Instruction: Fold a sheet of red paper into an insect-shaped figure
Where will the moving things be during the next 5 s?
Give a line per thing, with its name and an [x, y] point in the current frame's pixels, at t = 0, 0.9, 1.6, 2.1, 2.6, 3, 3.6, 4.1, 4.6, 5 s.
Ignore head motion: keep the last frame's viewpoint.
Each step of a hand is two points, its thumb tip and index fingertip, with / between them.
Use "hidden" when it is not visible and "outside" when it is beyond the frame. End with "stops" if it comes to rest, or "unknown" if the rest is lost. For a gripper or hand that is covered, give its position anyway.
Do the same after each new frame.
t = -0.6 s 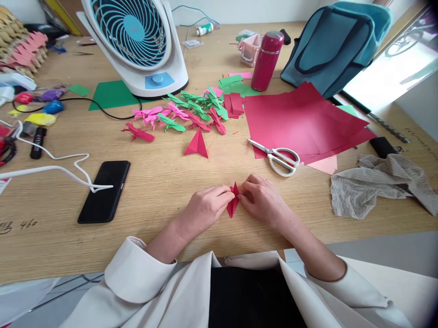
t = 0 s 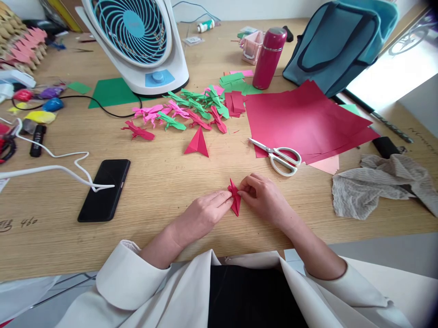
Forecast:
right hand: [243, 192]/[243, 195] [246, 199]/[232, 198] [245, 202]/[231, 199] [246, 200]/[230, 193] [247, 200]/[231, 196] [247, 201]/[233, 197] [246, 200]/[233, 197] [248, 200]/[235, 199] [250, 199]/[237, 203] [249, 196]/[233, 195]

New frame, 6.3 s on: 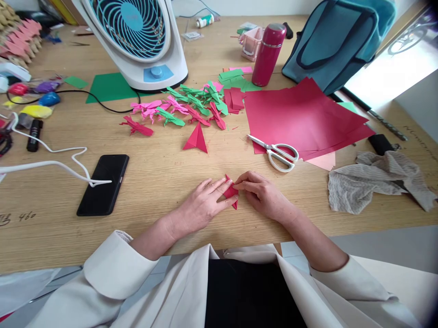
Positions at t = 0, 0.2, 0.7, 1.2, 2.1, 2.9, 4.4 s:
left hand: [219, 203]/[237, 197] [219, 204]/[237, 199] [225, 208]/[239, 199] [224, 207]/[240, 200] [224, 210]/[240, 209] [221, 203]/[234, 193] [225, 199]/[230, 189]

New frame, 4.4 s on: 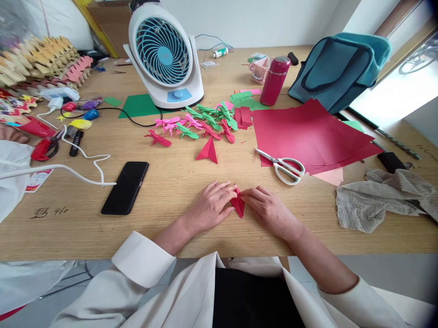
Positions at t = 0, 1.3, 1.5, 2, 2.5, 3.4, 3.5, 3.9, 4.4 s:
left hand: [232, 207]/[238, 197] [228, 201]/[236, 198] [224, 205]/[236, 196] [221, 207]/[235, 196] [222, 206]/[238, 195] [225, 209]/[241, 194] stops
right hand: [247, 205]/[238, 202] [248, 206]/[238, 203] [247, 206]/[238, 203] [247, 206]/[238, 204] [247, 206]/[237, 204] [246, 198]/[235, 193] [245, 197]/[233, 189] [242, 198]/[231, 192] [241, 200]/[230, 197]

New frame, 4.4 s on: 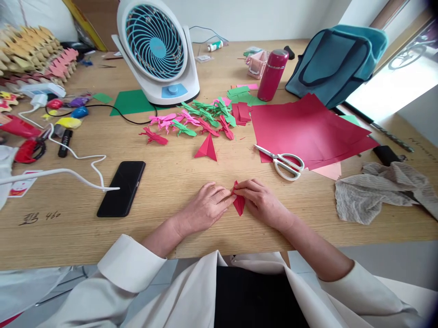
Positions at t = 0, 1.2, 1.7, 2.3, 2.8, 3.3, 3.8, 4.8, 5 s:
left hand: [226, 208]/[237, 198] [225, 217]/[238, 207] [225, 222]/[240, 213] [226, 226]/[241, 214] [227, 229]/[243, 216] [228, 239]/[239, 211] [227, 237]/[237, 211] [227, 240]/[239, 216] [228, 242]/[239, 221]

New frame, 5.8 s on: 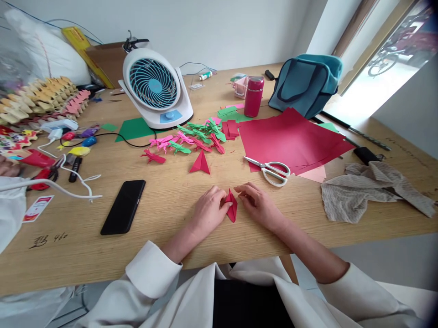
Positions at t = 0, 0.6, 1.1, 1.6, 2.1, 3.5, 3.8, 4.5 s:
folded red paper piece: [231, 206] [229, 180] [228, 184] [227, 186] [225, 186] [242, 211] [243, 211] [227, 180]
left hand: [229, 202]/[227, 203] [231, 175]/[228, 171] [231, 179]/[223, 184] [228, 175]/[221, 184] [225, 172]/[226, 179] [244, 210]/[248, 214] [248, 208]/[253, 212] [231, 180]/[234, 178]
right hand: [243, 197]/[234, 191] [229, 178]/[235, 182] [222, 187]/[232, 192] stops

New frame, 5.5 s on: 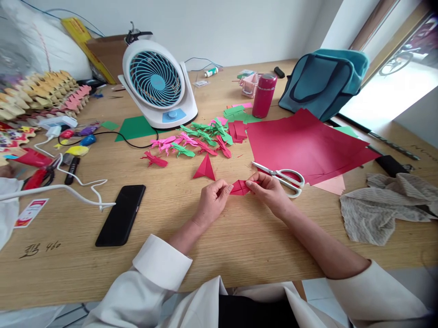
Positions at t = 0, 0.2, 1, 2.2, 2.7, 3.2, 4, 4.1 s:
folded red paper piece: [240, 188] [240, 186] [241, 185] [238, 202] [241, 210] stops
left hand: [232, 186]/[226, 197] [229, 184]/[225, 196] [232, 184]/[229, 194] [237, 196]/[238, 196] [240, 205]/[241, 209] [240, 222]/[241, 216] [239, 217]/[241, 216] [239, 218]/[241, 216]
right hand: [245, 182]/[249, 187] [247, 180]/[252, 184] [248, 178]/[253, 184] [244, 207]/[239, 206] [242, 216]/[243, 217] [242, 217]/[244, 218] stops

